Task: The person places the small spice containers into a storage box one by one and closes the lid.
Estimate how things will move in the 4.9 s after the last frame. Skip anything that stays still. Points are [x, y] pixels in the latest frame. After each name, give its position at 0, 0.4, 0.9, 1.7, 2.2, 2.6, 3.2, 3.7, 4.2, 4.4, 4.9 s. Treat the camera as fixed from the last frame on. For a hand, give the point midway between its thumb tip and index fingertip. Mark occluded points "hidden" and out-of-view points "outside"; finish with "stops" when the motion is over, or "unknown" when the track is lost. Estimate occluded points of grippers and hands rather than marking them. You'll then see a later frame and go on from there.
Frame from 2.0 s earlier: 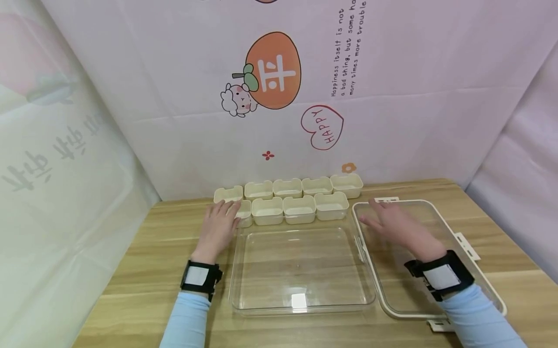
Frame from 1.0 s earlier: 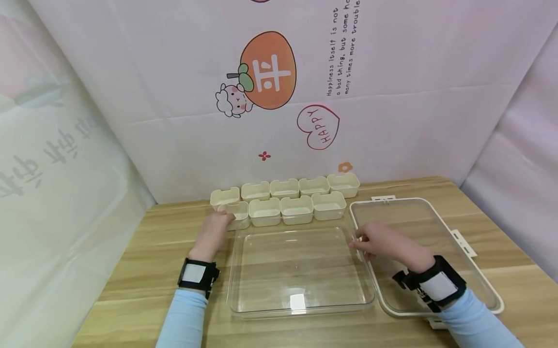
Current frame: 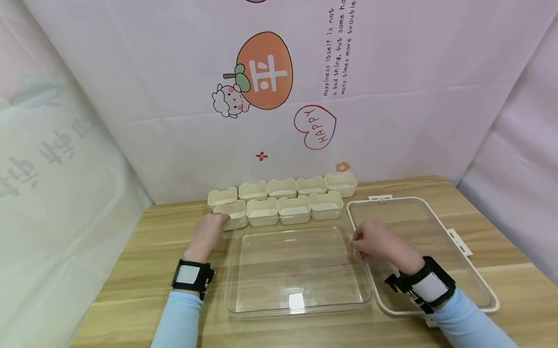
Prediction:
small cream spice container: [231, 215] [227, 212] [226, 209] [232, 212] [239, 216] [246, 221] [254, 229] [256, 232] stops
left hand: [229, 223] [224, 224] [221, 222] [227, 225] [235, 228] [238, 232] [246, 241] [249, 243] stops

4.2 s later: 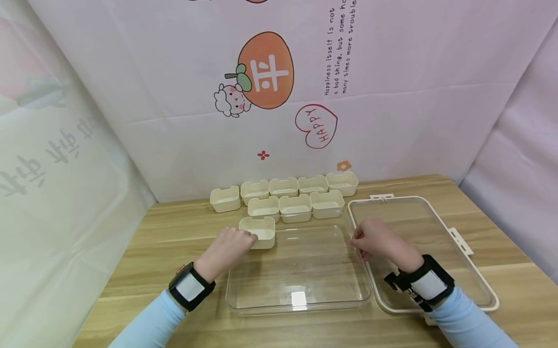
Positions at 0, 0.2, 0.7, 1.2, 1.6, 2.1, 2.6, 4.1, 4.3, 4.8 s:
left hand: [251, 243] [252, 244] [252, 245] [249, 246] [249, 247] [250, 247] [253, 235] [259, 218] [260, 218] [253, 214]

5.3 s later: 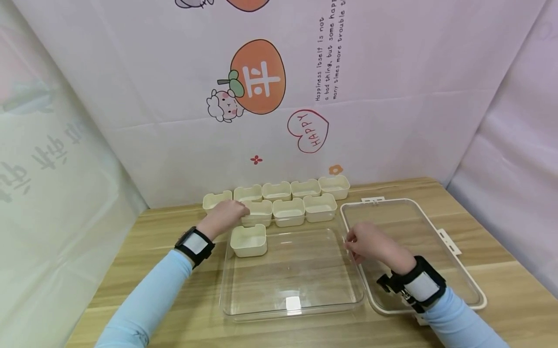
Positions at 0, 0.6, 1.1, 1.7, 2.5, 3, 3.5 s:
small cream spice container: [257, 213] [252, 205] [252, 201] [260, 204] [273, 211] [281, 215] [285, 218]
left hand: [242, 217] [243, 212] [242, 208] [250, 212] [262, 221] [271, 224] [273, 228]

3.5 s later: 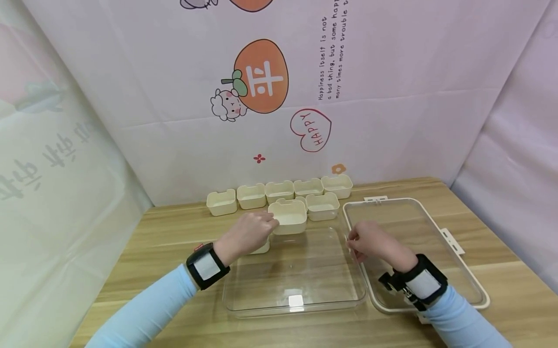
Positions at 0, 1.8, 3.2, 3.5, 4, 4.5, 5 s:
small cream spice container: [288, 217] [290, 234] stops
left hand: [275, 226] [276, 238] [278, 239] [277, 239] [278, 233] [285, 216] [289, 209]

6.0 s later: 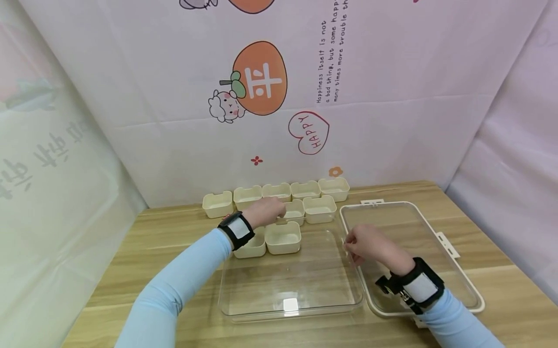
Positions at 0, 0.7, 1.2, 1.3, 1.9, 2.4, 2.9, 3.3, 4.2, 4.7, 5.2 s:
small cream spice container: [291, 212] [291, 212] [292, 211] [291, 212] [291, 209] [291, 206] [295, 203] [301, 203] [313, 210] [319, 216] [323, 222]
left hand: [280, 214] [279, 213] [278, 213] [278, 213] [277, 212] [277, 213] [283, 210] [290, 213] [297, 219] [304, 224] [308, 229]

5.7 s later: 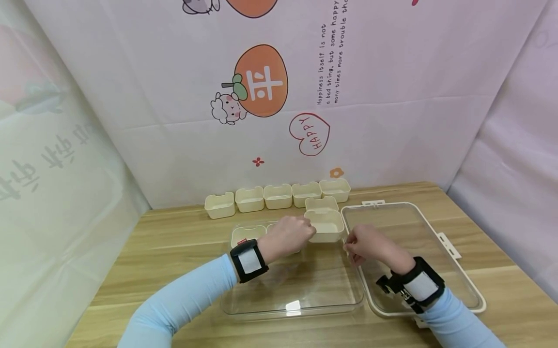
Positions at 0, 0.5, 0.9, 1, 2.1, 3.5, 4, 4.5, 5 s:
small cream spice container: [324, 225] [324, 229] [324, 231] [323, 232] [322, 234] stops
left hand: [311, 233] [309, 236] [308, 238] [308, 238] [306, 243] [307, 244] [308, 233] [315, 213] [316, 206]

